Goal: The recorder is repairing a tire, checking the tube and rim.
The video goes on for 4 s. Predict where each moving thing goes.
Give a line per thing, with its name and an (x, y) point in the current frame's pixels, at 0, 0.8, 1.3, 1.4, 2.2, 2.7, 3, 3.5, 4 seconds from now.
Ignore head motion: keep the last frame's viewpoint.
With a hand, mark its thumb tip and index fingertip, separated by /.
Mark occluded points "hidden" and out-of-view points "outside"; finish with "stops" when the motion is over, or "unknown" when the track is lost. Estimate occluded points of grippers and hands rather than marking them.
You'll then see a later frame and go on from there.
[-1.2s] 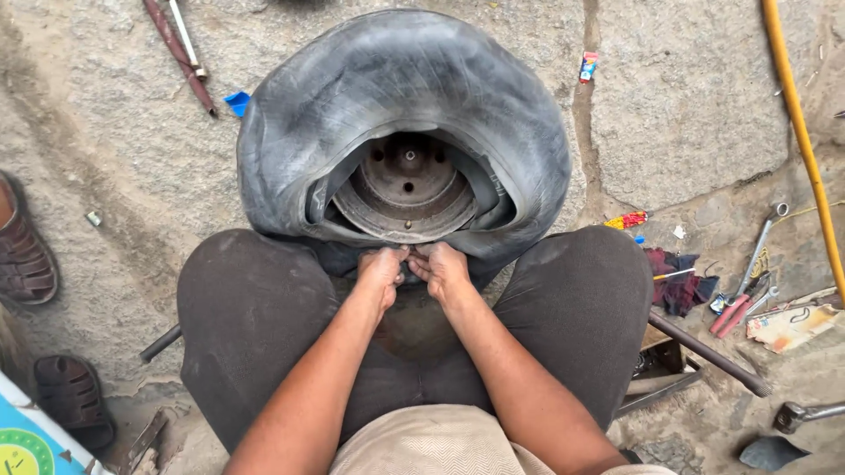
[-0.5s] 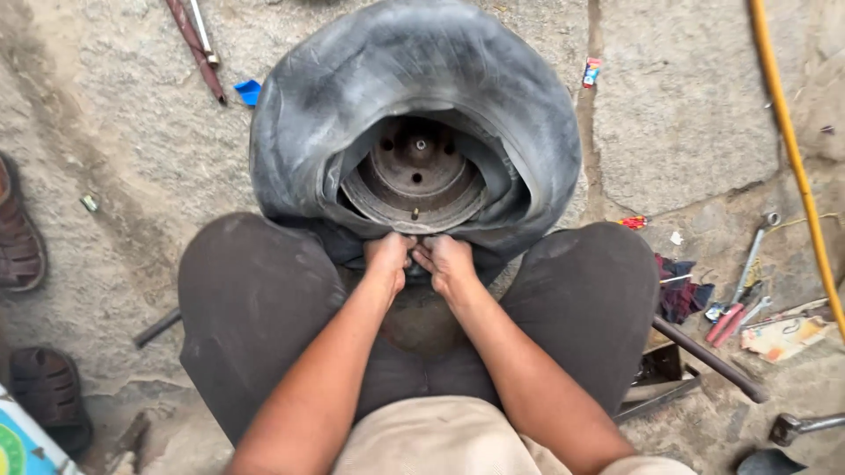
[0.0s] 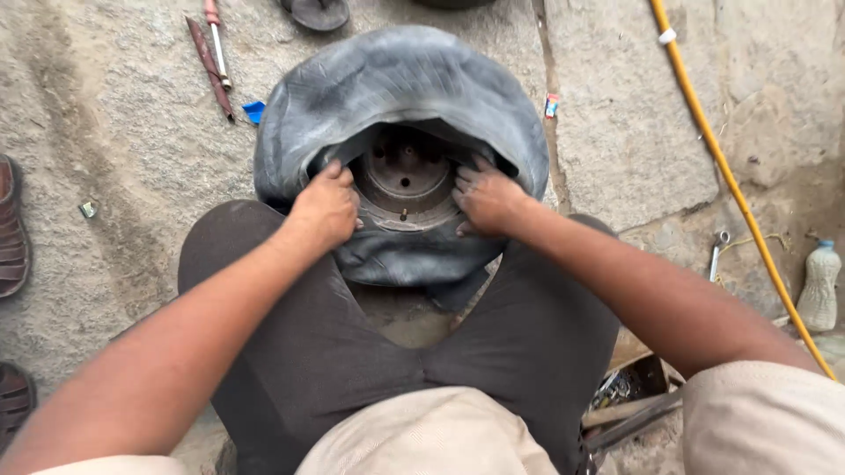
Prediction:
gray rubber inner tube: (401, 92) (395, 99) (399, 101) (397, 82) (393, 98) (382, 99) (387, 101) (399, 100) (399, 100)
left hand: (357, 225)/(337, 207) (353, 182)/(353, 169) (343, 195)/(348, 180) (337, 205)/(337, 191) (340, 196)/(338, 183) (334, 194)/(335, 179) (340, 196)/(340, 186) (352, 209)/(354, 197) (166, 327)/(185, 313)
right hand: (456, 231)/(455, 196) (462, 193)/(459, 172) (471, 184)/(466, 168) (472, 184)/(474, 167) (489, 202)/(488, 188) (478, 192)/(473, 184) (479, 193)/(474, 181) (506, 213)/(504, 200) (694, 322)/(656, 305)

